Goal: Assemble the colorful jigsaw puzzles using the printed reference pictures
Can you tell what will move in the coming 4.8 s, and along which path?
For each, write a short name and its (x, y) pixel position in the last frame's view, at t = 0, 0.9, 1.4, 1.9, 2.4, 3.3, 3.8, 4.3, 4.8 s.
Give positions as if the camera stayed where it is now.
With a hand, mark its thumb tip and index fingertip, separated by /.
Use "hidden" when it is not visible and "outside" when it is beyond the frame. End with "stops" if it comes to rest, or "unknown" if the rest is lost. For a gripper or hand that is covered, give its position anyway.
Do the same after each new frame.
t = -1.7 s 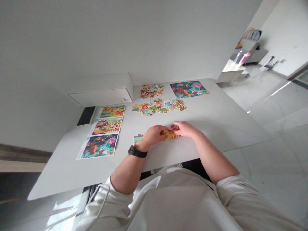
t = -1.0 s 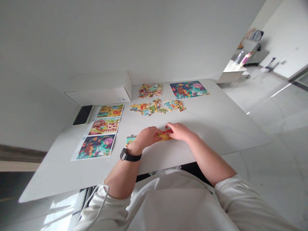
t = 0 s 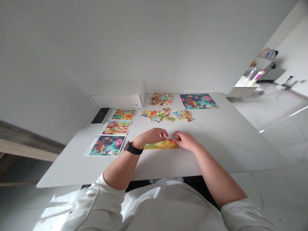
orange and yellow puzzle piece: (177, 118) (177, 118) (176, 121) (177, 122) (179, 123) (171, 124) (168, 126) (171, 127) (184, 137)
left hand: (166, 138)/(168, 139) (159, 131)/(161, 130) (158, 131)/(160, 130) (158, 131)/(161, 129) (158, 131)/(160, 130) (167, 129)/(165, 129) (166, 128)/(163, 131) (168, 130)/(166, 131) (171, 141)/(175, 138)
right hand: (174, 140)/(172, 136) (181, 124)/(179, 123) (180, 122)/(179, 118) (179, 125)/(179, 120) (180, 126)/(179, 119) (171, 128)/(172, 124) (170, 127)/(171, 125) (172, 128)/(172, 123) (184, 138)/(184, 133)

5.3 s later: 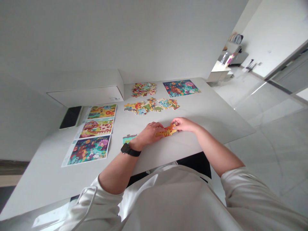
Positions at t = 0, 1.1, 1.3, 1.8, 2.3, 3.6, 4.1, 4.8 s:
yellow and red puzzle piece: (175, 105) (175, 105) (175, 105) (175, 105) (175, 105) (168, 100) (154, 115) (154, 115)
left hand: (161, 136)/(167, 132) (162, 138)/(168, 133) (162, 138)/(168, 133) (163, 137)/(168, 131) (157, 127)/(159, 123) (153, 118)/(151, 119) stops
right hand: (171, 131)/(171, 126) (173, 132)/(171, 128) (173, 132)/(171, 128) (172, 115)/(172, 114) (179, 100)/(177, 100) (171, 100)/(174, 99) (157, 116)/(158, 116) (158, 115)/(158, 110)

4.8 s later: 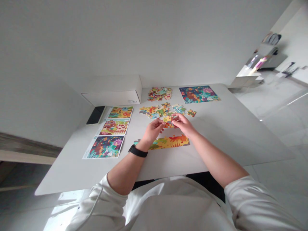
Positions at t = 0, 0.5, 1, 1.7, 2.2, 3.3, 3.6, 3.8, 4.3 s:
yellow and red puzzle piece: (167, 121) (172, 122) (183, 126) (181, 129) (180, 130) (179, 134) stops
left hand: (168, 123)/(164, 125) (170, 127)/(169, 124) (175, 138)/(180, 132) (177, 143)/(180, 136) (176, 144)/(180, 136) (174, 150)/(176, 140) (174, 150)/(176, 140) (170, 139)/(171, 132) (152, 124)/(152, 120)
right hand: (171, 122)/(171, 116) (172, 123)/(173, 120) (182, 128)/(182, 125) (181, 132)/(182, 129) (182, 132)/(182, 127) (183, 138)/(181, 133) (183, 139)/(181, 134) (182, 139)/(181, 134) (179, 127)/(180, 127)

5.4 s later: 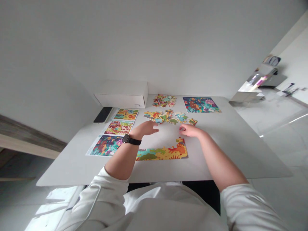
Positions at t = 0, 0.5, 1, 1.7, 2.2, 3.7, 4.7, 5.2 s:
yellow patterned puzzle piece: hidden hidden hidden (158, 120) (159, 127) (160, 131) stops
light blue and yellow puzzle piece: (159, 121) (159, 121) (156, 123) hidden hidden (149, 122) (148, 134) hidden
left hand: (157, 130)/(158, 127) (154, 118)/(154, 115) (154, 126)/(153, 121) (151, 123)/(153, 117) (153, 126)/(156, 126) (149, 126)/(150, 118) (146, 132)/(145, 121) (156, 128)/(156, 117)
right hand: (179, 134)/(179, 132) (174, 119)/(173, 117) (176, 124)/(175, 120) (167, 125)/(164, 120) (169, 123)/(166, 119) (165, 125)/(164, 121) (163, 127)/(162, 123) (175, 119)/(172, 116)

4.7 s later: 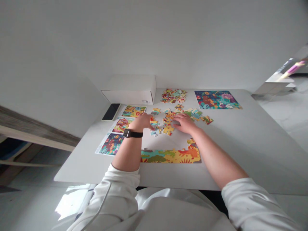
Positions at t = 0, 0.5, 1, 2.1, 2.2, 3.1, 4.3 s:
yellow patterned puzzle piece: (168, 130) (168, 130) (166, 123) hidden hidden hidden hidden
left hand: (154, 130)/(153, 118) (165, 126)/(165, 114) (163, 123)/(166, 116) (168, 126)/(170, 123) (167, 126)/(170, 123) (168, 124)/(172, 121) (167, 121)/(169, 114)
right hand: (173, 125)/(171, 120) (186, 117)/(183, 113) (192, 116)/(191, 114) (199, 118)/(194, 114) (198, 119)/(193, 114) (204, 116)/(201, 112) (202, 120)/(204, 116)

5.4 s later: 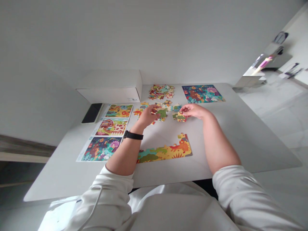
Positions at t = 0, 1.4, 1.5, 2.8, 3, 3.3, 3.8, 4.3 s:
green puzzle piece with brown branch: (182, 117) (176, 121) (176, 121) (180, 127) (180, 127) (180, 128) (180, 128) (179, 131)
mostly green puzzle piece: (162, 114) hidden hidden (169, 124) stops
left hand: (160, 115)/(159, 108) (173, 125)/(170, 125) (173, 126)/(171, 126) (175, 139)/(179, 135) (175, 140)/(179, 136) (174, 140)/(179, 136) (172, 140)/(173, 135) (168, 158)/(173, 149)
right hand: (181, 116)/(180, 112) (177, 123)/(177, 117) (178, 124)/(176, 118) (182, 128)/(180, 125) (182, 128)/(180, 126) (182, 128)/(180, 125) (181, 129)/(180, 126) (182, 132)/(181, 129)

